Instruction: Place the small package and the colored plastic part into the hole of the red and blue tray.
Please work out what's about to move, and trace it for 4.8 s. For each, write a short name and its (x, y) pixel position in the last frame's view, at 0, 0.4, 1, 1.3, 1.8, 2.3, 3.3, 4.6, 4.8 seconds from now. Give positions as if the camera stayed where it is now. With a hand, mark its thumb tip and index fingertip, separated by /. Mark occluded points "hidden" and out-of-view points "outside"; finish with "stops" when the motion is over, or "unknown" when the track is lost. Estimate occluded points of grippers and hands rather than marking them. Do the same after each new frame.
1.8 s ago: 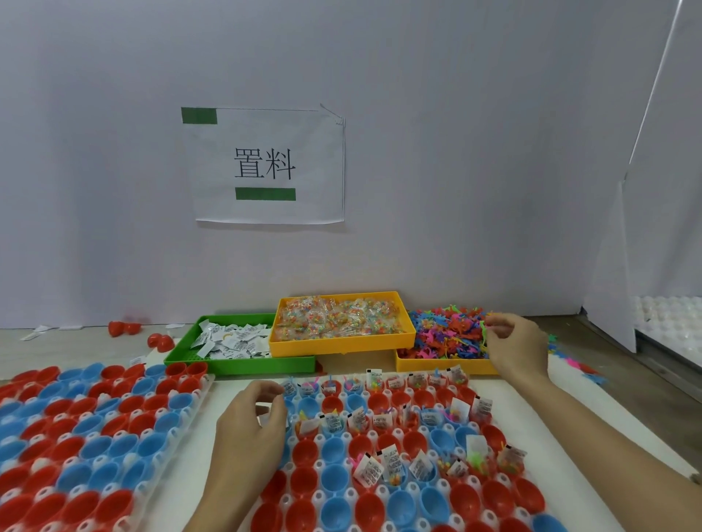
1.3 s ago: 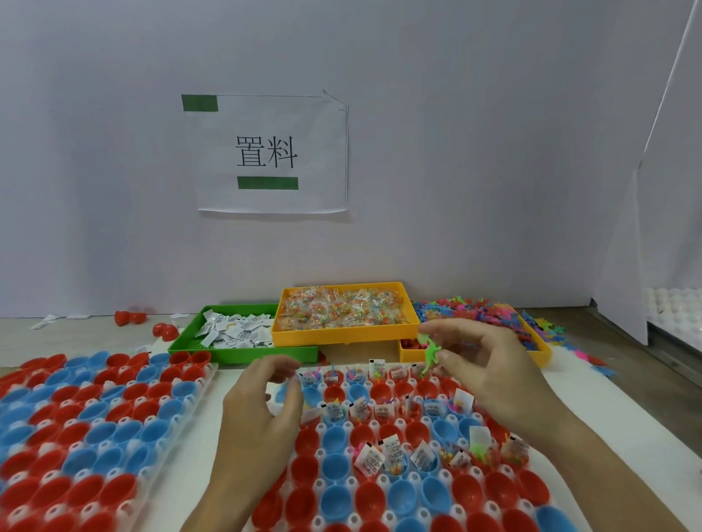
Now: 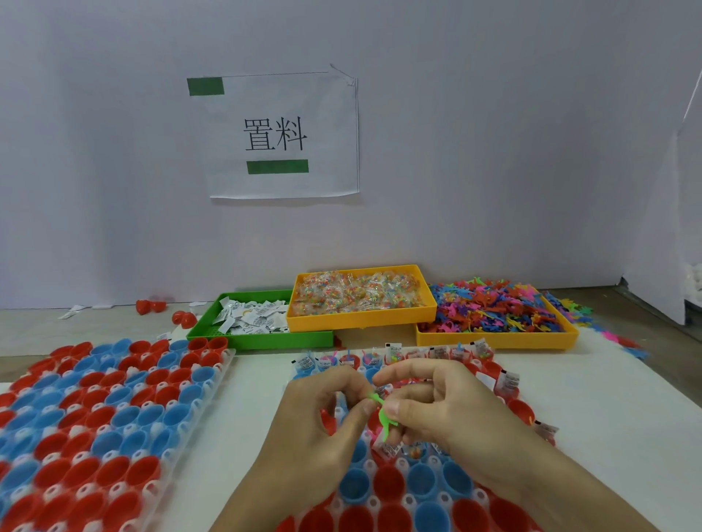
green plastic dinosaur: (384, 420) (377, 405) (407, 380) (395, 393) (396, 402) (396, 413) (395, 420) (352, 442) (352, 442)
tiny green plastic scrap: hidden hidden (333, 364) hidden hidden hidden hidden (255, 406) (255, 406)
left hand: (377, 398)/(379, 411) (376, 392)/(382, 405) (337, 363)/(336, 381) (368, 376)/(377, 393) (374, 381)/(383, 395) (379, 392)/(387, 413) (331, 373)/(341, 375) (347, 426)/(353, 427) (347, 423)/(353, 423)
right hand: (381, 404)/(372, 383) (372, 393)/(372, 392) (401, 355)/(394, 380) (390, 369)/(380, 382) (383, 388)/(374, 391) (385, 391)/(375, 390) (382, 396)/(373, 382) (411, 361)/(400, 359) (423, 346)/(408, 343)

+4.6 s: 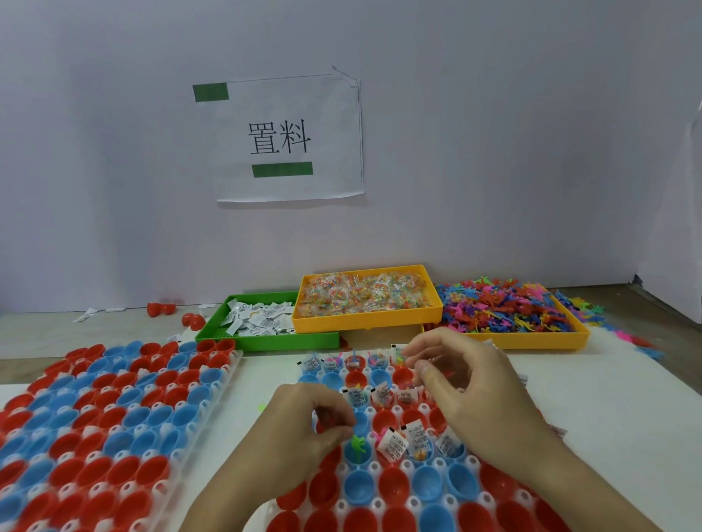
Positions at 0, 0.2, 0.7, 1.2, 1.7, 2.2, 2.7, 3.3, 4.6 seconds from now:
clear packet of colored bits: hidden hidden hidden (393, 289) (372, 377) (380, 384) (376, 392) (377, 403) (358, 447)
left hand: (351, 427)/(357, 428) (352, 424)/(358, 424) (336, 391)/(349, 394) (337, 380)/(353, 383) (385, 399)/(381, 361) (380, 399)/(384, 387) (378, 398)/(388, 376) (375, 396)/(381, 380) (364, 433)/(380, 431)
right hand: (415, 362)/(403, 360) (427, 346)/(411, 343) (388, 292)/(395, 311) (392, 284)/(388, 294) (373, 381)/(371, 366) (380, 387)/(379, 384) (382, 389)/(381, 381) (372, 392)/(377, 391) (401, 376)/(386, 376)

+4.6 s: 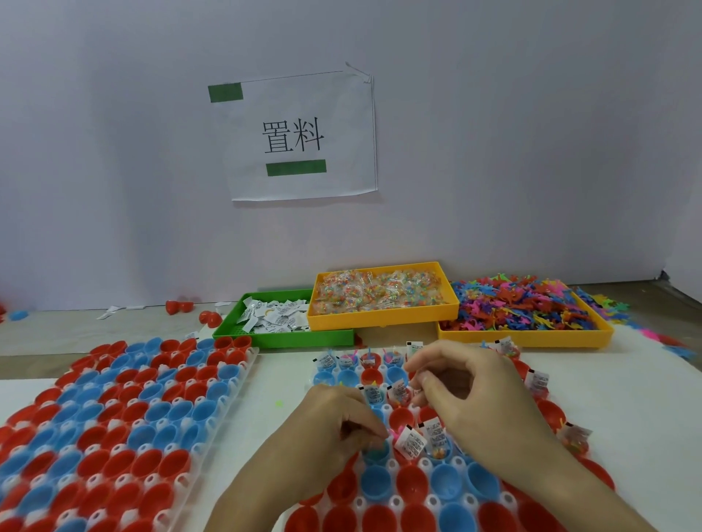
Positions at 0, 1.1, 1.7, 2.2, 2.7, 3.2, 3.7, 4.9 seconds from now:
small white sachet: hidden hidden hidden (297, 305) (287, 297) (344, 371) (374, 445) (377, 451)
left hand: (381, 431)/(398, 428) (292, 305)/(291, 303) (291, 320)/(294, 318) (291, 302)/(291, 300) (289, 289)/(288, 293) (349, 373)/(356, 368) (378, 442)/(385, 442) (400, 453)/(382, 428)
right hand: (419, 373)/(403, 373) (445, 350)/(427, 350) (448, 342)/(432, 343) (444, 347)/(427, 349) (445, 345)/(429, 347) (448, 340)/(431, 340) (446, 343)/(428, 340) (544, 306)/(526, 299)

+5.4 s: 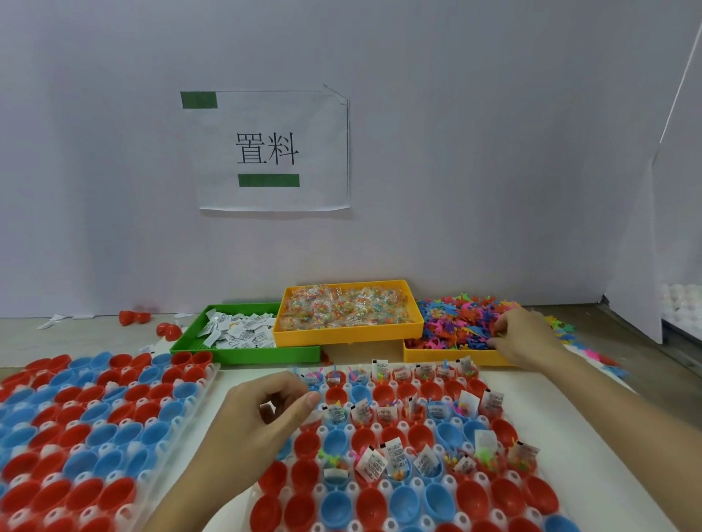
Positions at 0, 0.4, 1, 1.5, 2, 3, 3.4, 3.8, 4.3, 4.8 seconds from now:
yellow plastic dinosaur: hidden (502, 326) (406, 381) (366, 437) (300, 452) (301, 462) stops
clear packet of colored bits: hidden hidden hidden hidden hidden hidden hidden (314, 293) (296, 393) (302, 442)
left hand: (319, 397)/(309, 412) (320, 397)/(316, 406) (349, 414)/(356, 390) (361, 440)/(366, 418) (304, 440)/(314, 438) (317, 314)/(306, 321) (325, 319)/(318, 323) (321, 296)/(318, 294) (299, 400)/(307, 389) (303, 444)/(314, 435)
right hand: (485, 340)/(494, 337) (505, 327)/(501, 322) (408, 389)/(403, 372) (370, 439)/(361, 422) (402, 402)/(389, 388) (422, 383)/(407, 375) (424, 381)/(408, 375) (433, 380)/(417, 372) (432, 381)/(418, 373) (433, 381)/(418, 356)

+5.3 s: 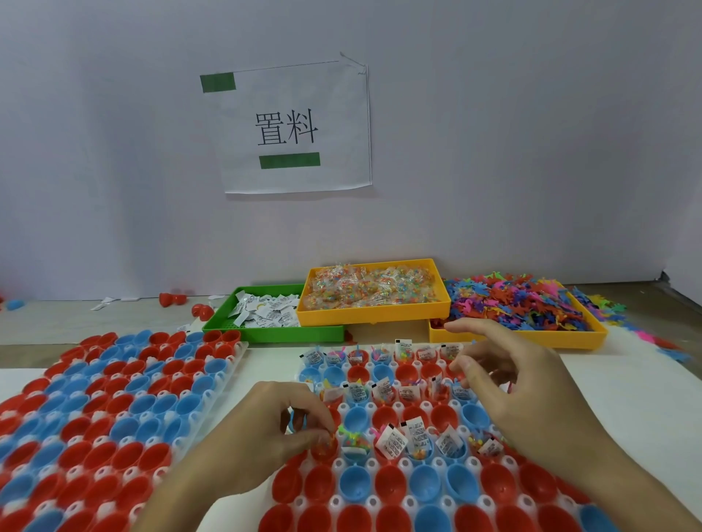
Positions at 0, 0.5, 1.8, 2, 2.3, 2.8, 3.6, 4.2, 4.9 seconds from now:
small white sachet: hidden hidden hidden hidden hidden hidden (267, 312) (311, 412) (325, 439)
left hand: (331, 435)/(342, 429) (334, 432)/(340, 437) (332, 432)/(335, 436) (335, 436)/(334, 438) (306, 381)/(305, 388) (286, 306)/(277, 312) (294, 298)/(290, 300) (332, 421)/(325, 427) (343, 448)/(332, 432)

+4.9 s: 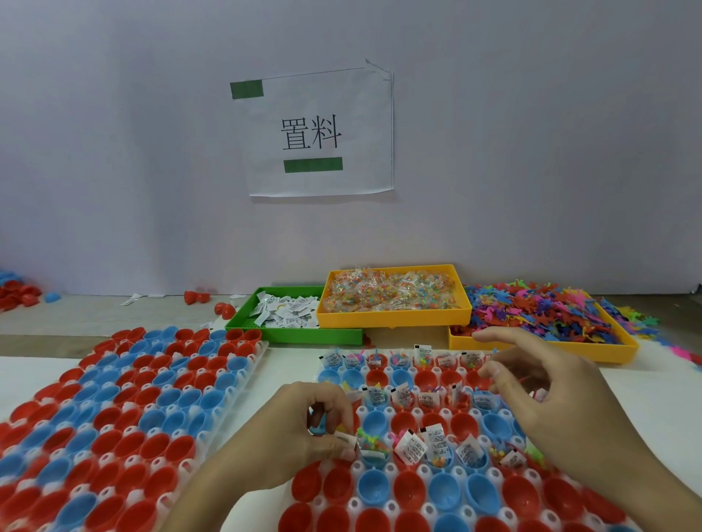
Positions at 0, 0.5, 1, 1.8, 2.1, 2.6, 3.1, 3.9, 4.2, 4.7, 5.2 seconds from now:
pink plastic dinosaur: hidden hidden hidden hidden hidden hidden hidden (352, 356) (334, 367) (316, 438) (316, 443)
left hand: (361, 451)/(351, 434) (350, 435)/(345, 420) (351, 446)/(343, 423) (343, 422)/(349, 424) (338, 411)/(345, 419) (294, 363)/(302, 363) (299, 362)/(308, 369) (344, 374)/(349, 365) (298, 346)/(300, 351) (274, 344)/(284, 348) (276, 348)/(287, 348)
right hand: (485, 367)/(469, 335) (483, 369)/(466, 338) (480, 371)/(463, 347) (484, 369)/(466, 346) (501, 362)/(483, 343) (557, 321)/(541, 318) (507, 302)/(507, 304) (355, 343)/(350, 347) (334, 352)/(327, 355) (307, 413)/(301, 421) (305, 411)/(299, 411)

